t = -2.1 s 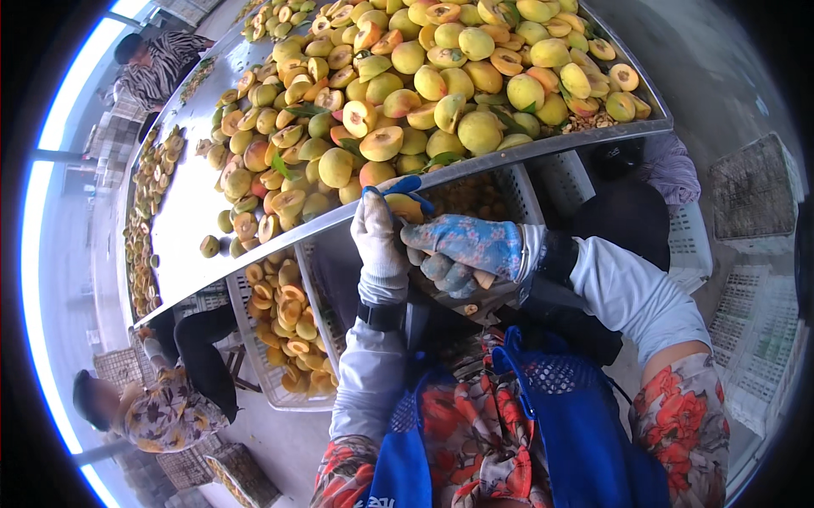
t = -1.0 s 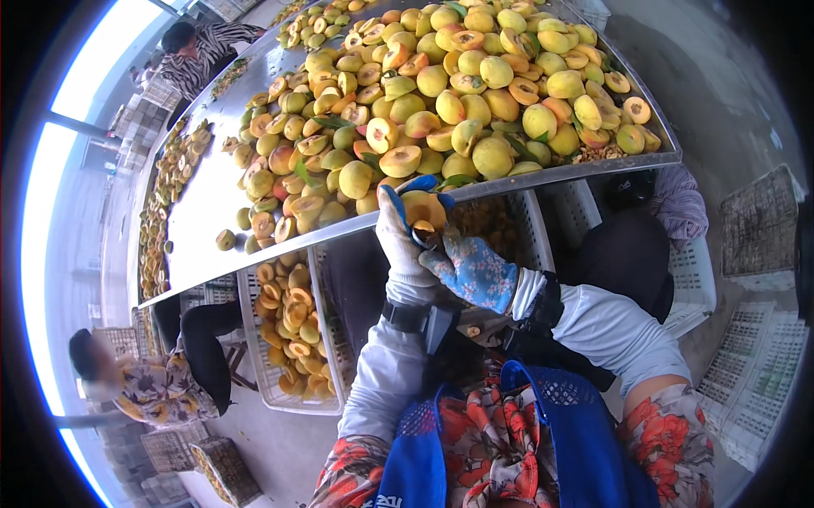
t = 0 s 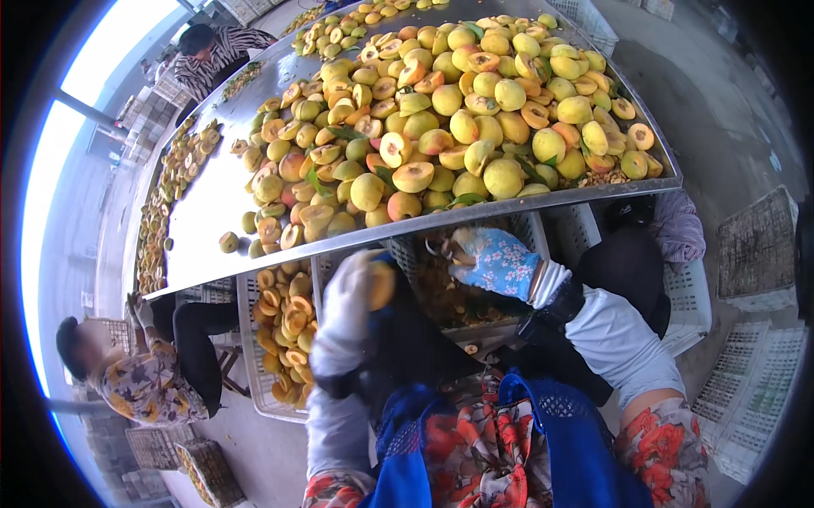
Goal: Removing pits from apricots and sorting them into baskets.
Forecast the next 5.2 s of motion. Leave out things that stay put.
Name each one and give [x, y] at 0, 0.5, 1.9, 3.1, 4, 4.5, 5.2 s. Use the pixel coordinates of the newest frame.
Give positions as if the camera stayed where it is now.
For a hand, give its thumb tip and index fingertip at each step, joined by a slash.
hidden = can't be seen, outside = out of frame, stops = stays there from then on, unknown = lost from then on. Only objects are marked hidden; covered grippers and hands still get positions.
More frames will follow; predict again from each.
metal pitting tool: [439, 246] [452, 218] [436, 239] [439, 261] [485, 172] [464, 189] [444, 228]
apricot half: hidden [431, 140] [438, 231] [349, 269] hidden hidden hidden
apricot half: hidden hidden hidden hidden [445, 138] [431, 210] [433, 219]
left hand: [370, 266]/[375, 254] [418, 159]/[423, 125] [408, 204]/[435, 197] [324, 257]/[340, 238] [425, 113]/[454, 117] [438, 205]/[434, 178] [406, 199]/[437, 188]
right hand: [452, 273]/[452, 248] [448, 250]/[456, 226] [439, 264]/[454, 247] [446, 273]/[447, 288] [480, 197]/[478, 201] [453, 220]/[470, 208] [451, 249]/[457, 237]

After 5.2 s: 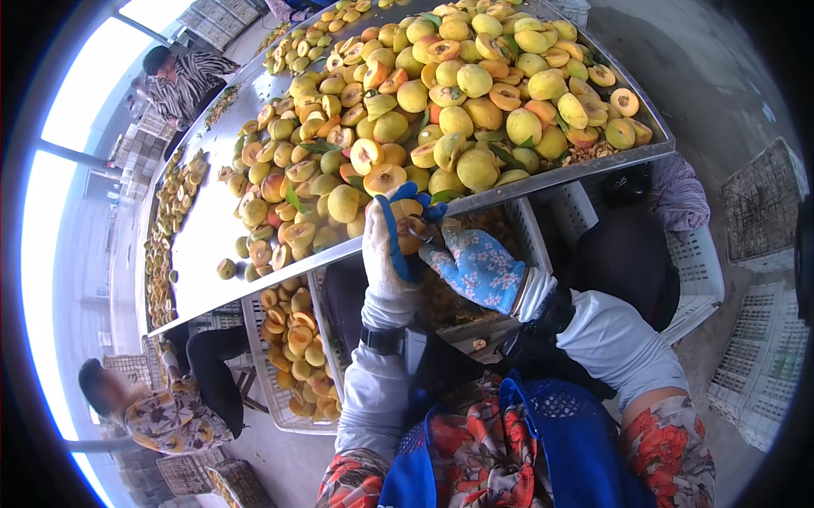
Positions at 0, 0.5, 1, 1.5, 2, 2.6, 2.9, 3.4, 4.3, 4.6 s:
metal pitting tool: [421, 231] [424, 234] [420, 241] [413, 256] [429, 275] [429, 182] [409, 213] [423, 227] [424, 241] [416, 242]
apricot half: [407, 224] [416, 218] [416, 222] [382, 244] hidden hidden hidden hidden hidden hidden
apricot half: hidden hidden hidden hidden hidden [378, 151] [401, 207] [416, 217] stops
left hand: [375, 208]/[407, 192] [397, 211]/[412, 195] [387, 214]/[407, 195] [342, 230]/[378, 213] [352, 154]/[333, 129] [344, 130]/[385, 126] [364, 181]/[407, 174] [381, 197]/[414, 189] [395, 194]/[415, 200] [402, 199]/[413, 191]
right hand: [430, 252]/[437, 237] [423, 259]/[429, 250] [421, 252]/[430, 281] [424, 261]/[429, 291] [439, 292]/[448, 276] [429, 220]/[444, 198] [415, 239]/[434, 211] [425, 254]/[435, 236] [418, 258]/[422, 249] [411, 259]/[411, 263]

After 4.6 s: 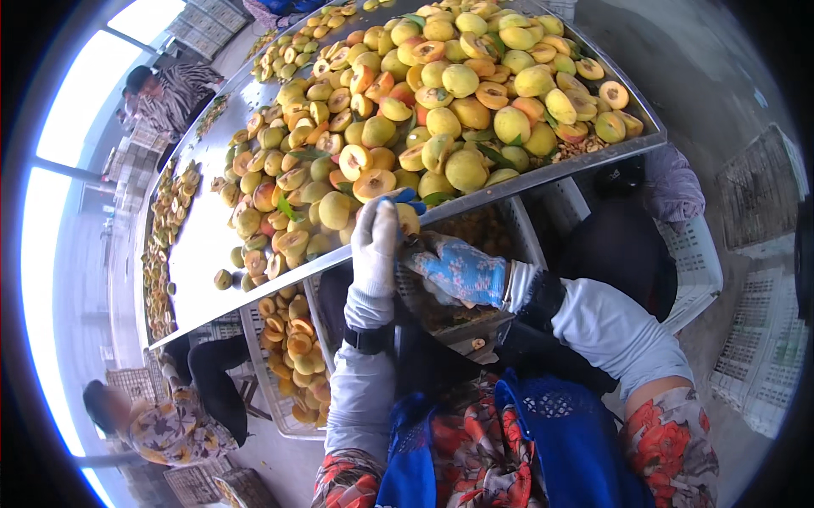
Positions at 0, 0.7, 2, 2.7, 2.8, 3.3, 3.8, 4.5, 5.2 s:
metal pitting tool: [410, 245] [407, 256] [418, 246] [500, 292] [491, 276] [520, 287] [514, 290] [510, 280] hidden
apricot half: [406, 221] [414, 234] [405, 230] [295, 339] hidden hidden hidden hidden hidden
white plastic basket of apricot halves: [291, 356] [291, 356] [291, 356] [291, 356] [291, 356] [317, 352] [292, 356] [308, 355] [279, 362]
left hand: [394, 203]/[405, 194] [392, 224]/[413, 202] [353, 220]/[395, 199] [298, 338]/[296, 324] [298, 368]/[290, 360] [298, 388]/[285, 390] [318, 340]/[308, 322] [307, 399]/[301, 394] [291, 306]/[275, 306]
right hand: [405, 262]/[406, 266] [404, 262]/[418, 284] [415, 265]/[429, 245] [511, 298]/[512, 289] [509, 295]/[509, 285] [537, 292]/[540, 288] [536, 296]/[536, 291] [526, 288]/[526, 284] [543, 303]/[542, 299]

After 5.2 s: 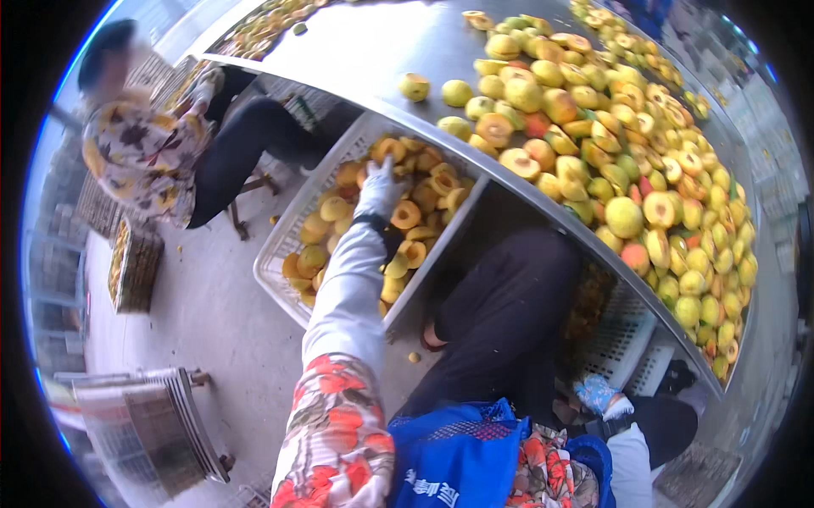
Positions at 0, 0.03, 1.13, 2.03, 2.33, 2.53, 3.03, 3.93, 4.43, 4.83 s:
metal pitting tool: hidden hidden hidden [634, 321] [666, 168] [606, 133] [605, 106] [581, 94] [571, 94] [608, 133]
apricot half: hidden hidden hidden hidden [583, 115] [564, 136] [578, 147] [591, 140] [585, 133] [586, 132]
green leaf: hidden hidden hidden [571, 134] [571, 134] [571, 134] [571, 134] [571, 134] [571, 134] [605, 149]
left hand: [408, 178]/[389, 157] [405, 177]/[388, 159] [407, 261]/[394, 249] [483, 171]/[475, 147] [589, 122]/[578, 113] [574, 132]/[561, 128] [587, 148]/[574, 138] [584, 146]/[583, 139] [580, 158]/[581, 149] [583, 157]/[580, 142]
right hand: [578, 397]/[576, 393] [578, 396]/[576, 392] [568, 395]/[570, 393] [624, 351]/[626, 335] [660, 206]/[665, 191] [614, 156]/[615, 137] [606, 124]/[605, 121] [595, 116]/[588, 103] [582, 115]/[583, 111] [615, 150]/[621, 144]

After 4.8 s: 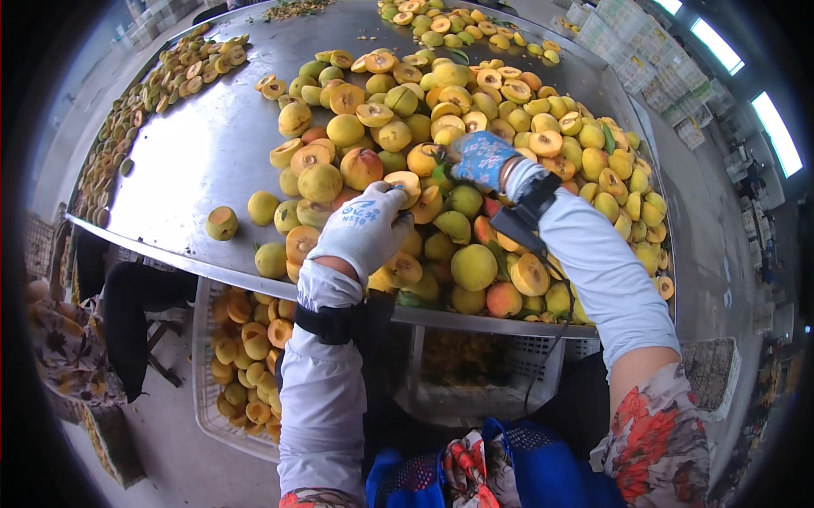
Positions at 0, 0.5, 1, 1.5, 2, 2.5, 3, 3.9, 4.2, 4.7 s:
metal pitting tool: [439, 155] [497, 229] [485, 240] [524, 319] [533, 309] [540, 301] [538, 343] hidden hidden [546, 154]
apricot half: [402, 188] [405, 188] [424, 198] [419, 193] [444, 212] [437, 218] [435, 219] hidden hidden hidden
green leaf: [441, 174] [490, 274] hidden hidden hidden hidden hidden hidden hidden hidden
left hand: [406, 221]/[400, 201] [412, 199]/[402, 181] [435, 204]/[427, 190] [433, 210]/[426, 193] [459, 219]/[451, 205] [454, 228]/[444, 212] [451, 228]/[444, 210] [462, 219]/[454, 205] [467, 232]/[462, 208] [481, 225]/[475, 200]
right hand: [452, 171]/[459, 158] [523, 264]/[513, 254] [503, 255]/[495, 238] [545, 327]/[536, 301] [557, 226]/[555, 221] [554, 311]/[553, 301] [554, 363]/[546, 339] [622, 137]/[627, 139] [601, 137]/[598, 131] [553, 171]/[543, 152]

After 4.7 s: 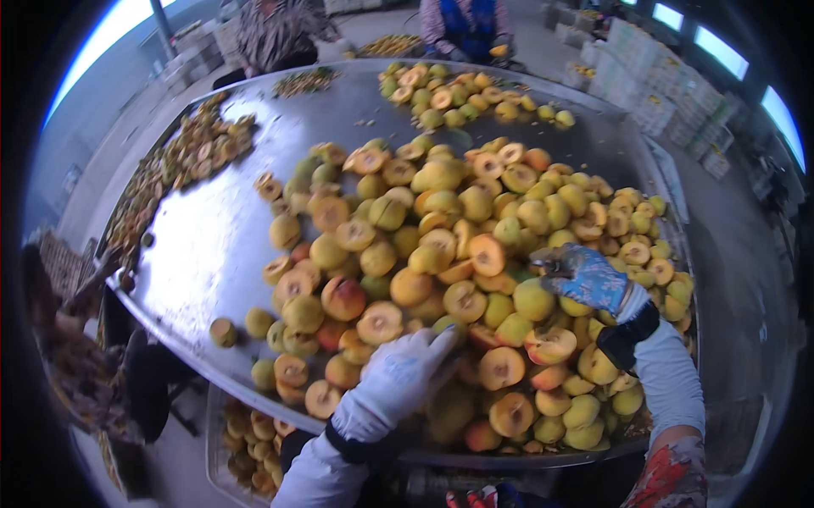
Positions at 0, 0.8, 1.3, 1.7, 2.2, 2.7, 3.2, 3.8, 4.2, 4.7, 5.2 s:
metal pitting tool: [541, 265] [397, 144] [378, 217] [412, 215] [311, 153] [413, 193] [559, 274] [605, 302] [626, 329] [414, 435] [571, 390]
heap of apricot halves: [369, 222] [369, 222] [369, 222] [369, 222] [352, 228] [404, 286] [424, 315] [364, 360] stops
left hand: [456, 365]/[451, 336] [451, 384]/[449, 357] [434, 384]/[431, 355] [251, 225]/[248, 203] [292, 165]/[296, 164] [386, 228]/[397, 191] [543, 277]/[520, 257] [583, 316]/[570, 298] [444, 251]/[439, 233] [277, 300]/[275, 282] [280, 316]/[276, 304]
right hand: [548, 286]/[538, 261] [401, 164]/[410, 145] [394, 235]/[387, 224] [439, 240]/[417, 226] [311, 161]/[316, 153] [412, 212]/[423, 210] [554, 292]/[559, 262] [588, 316]/[606, 295] [610, 332]/[617, 310] [422, 445]/[411, 416] [539, 402]/[560, 373]

